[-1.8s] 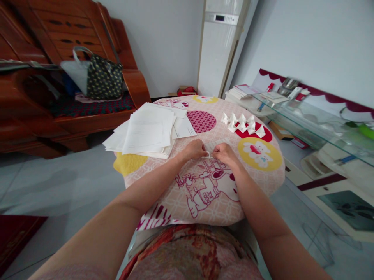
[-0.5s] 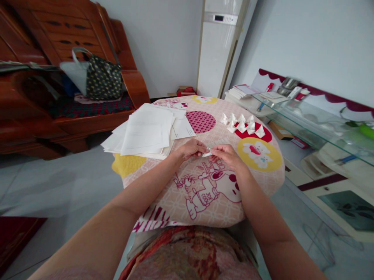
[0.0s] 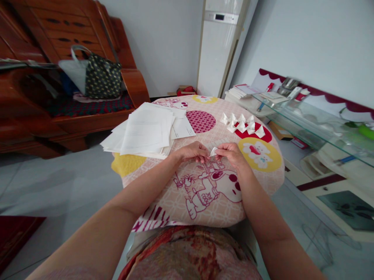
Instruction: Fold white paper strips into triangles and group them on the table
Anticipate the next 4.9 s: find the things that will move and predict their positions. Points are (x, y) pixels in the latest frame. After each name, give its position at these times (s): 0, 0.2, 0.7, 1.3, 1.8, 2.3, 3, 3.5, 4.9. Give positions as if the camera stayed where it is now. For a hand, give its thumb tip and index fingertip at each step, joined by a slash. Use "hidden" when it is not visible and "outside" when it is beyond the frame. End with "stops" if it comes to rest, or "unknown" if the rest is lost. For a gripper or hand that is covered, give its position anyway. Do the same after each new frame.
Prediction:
small folded white paper triangle: (213, 152) (214, 152) (212, 153) (213, 149) (213, 147) (212, 148) (209, 149) (206, 154) (203, 154)
left hand: (210, 158)/(209, 160) (210, 159)/(208, 160) (210, 159)/(207, 160) (210, 154)/(206, 156) (212, 152)/(205, 155) (213, 149)/(205, 155) (209, 147)/(205, 153) (202, 149)/(205, 149) (199, 150)/(203, 152)
right hand: (214, 151)/(216, 155) (214, 152)/(215, 156) (213, 152)/(215, 156) (214, 150)/(216, 152) (212, 149)/(214, 153) (213, 149)/(213, 152) (209, 153)/(208, 149) (211, 152)/(208, 153) (207, 153)/(206, 155)

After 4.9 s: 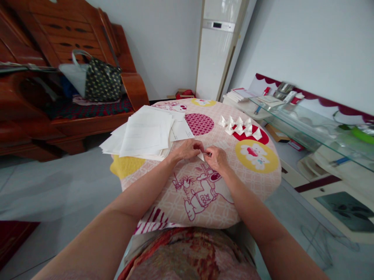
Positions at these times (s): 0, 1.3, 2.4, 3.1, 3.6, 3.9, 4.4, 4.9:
small folded white paper triangle: (202, 156) (203, 156) (204, 152) (206, 156) (209, 152) (209, 152) (210, 152) (210, 155)
right hand: (205, 155)/(204, 157) (209, 155)/(205, 155) (208, 152)/(204, 154) (209, 154)/(204, 151) (214, 153)/(208, 147) (212, 154)/(208, 146) (213, 150)/(210, 149) (212, 150)/(212, 154)

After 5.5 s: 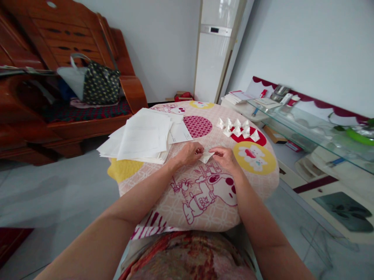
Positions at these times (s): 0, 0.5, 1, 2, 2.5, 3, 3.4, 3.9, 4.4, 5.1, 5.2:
small folded white paper triangle: (207, 156) (236, 141) stops
white paper strip: (181, 132) (181, 132) (181, 132) (205, 145) (207, 153) stops
left hand: (199, 154)/(202, 154) (198, 147)/(201, 139) (195, 150)/(199, 146) (201, 152)/(198, 155) (198, 156)/(193, 158) (192, 154)/(189, 140) (191, 155)/(188, 140) (191, 155)/(188, 141) (190, 154)/(189, 141) (197, 157)/(206, 156) (200, 156)/(206, 156)
right hand: (215, 156)/(209, 153) (240, 146)/(235, 146) (234, 146)/(233, 143) (213, 154)/(210, 150) (217, 157)/(218, 159) (214, 155)/(213, 151) stops

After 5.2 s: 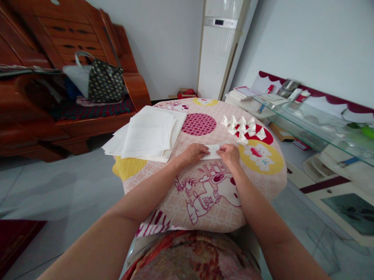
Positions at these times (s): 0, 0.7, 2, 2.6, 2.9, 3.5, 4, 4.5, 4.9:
left hand: (204, 155)/(210, 155) (203, 158)/(210, 155) (196, 160)/(208, 153) (199, 161)/(208, 154) (202, 154)/(200, 157) (207, 156)/(203, 161) (198, 156)/(201, 153) (196, 153)/(197, 145) (196, 153)/(197, 146)
right hand: (218, 151)/(218, 151) (212, 160)/(210, 159) (213, 157)/(212, 157) (209, 160)/(207, 162) (214, 154)/(211, 156) (209, 159)/(212, 163) (212, 158)/(213, 160) (212, 156)/(211, 154) (212, 156)/(210, 156)

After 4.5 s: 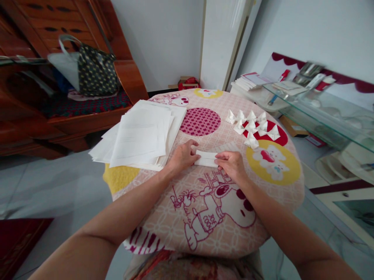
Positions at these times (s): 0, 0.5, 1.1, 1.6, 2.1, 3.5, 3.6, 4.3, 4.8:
left hand: (197, 156)/(198, 147) (197, 156)/(198, 148) (196, 156)/(199, 148) (203, 160)/(209, 157) (203, 162)/(215, 161) (204, 161)/(215, 161) (204, 162)/(214, 162) (204, 161)/(213, 162) (206, 164)/(214, 159)
right hand: (215, 161)/(214, 157) (215, 161)/(213, 160) (215, 161)/(213, 161) (216, 163)/(215, 160) (221, 165)/(214, 160) (221, 166)/(211, 167) (222, 167)/(212, 169) (224, 171)/(222, 178) (223, 171)/(215, 174)

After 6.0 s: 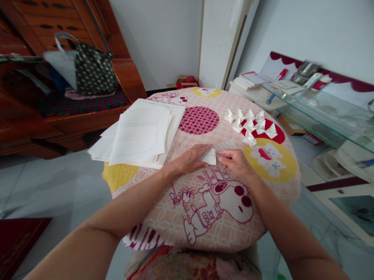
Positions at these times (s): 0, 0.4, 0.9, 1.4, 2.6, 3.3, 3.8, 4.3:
left hand: (207, 165)/(213, 146) (205, 163)/(213, 146) (204, 157)/(209, 157) (202, 155)/(205, 161) (203, 166)/(207, 170) (207, 160)/(206, 162) (206, 158)/(205, 159) (207, 158)/(205, 159)
right hand: (219, 159)/(214, 154) (219, 159)/(212, 153) (218, 156)/(215, 149) (226, 152)/(225, 149) (216, 170)/(213, 172) stops

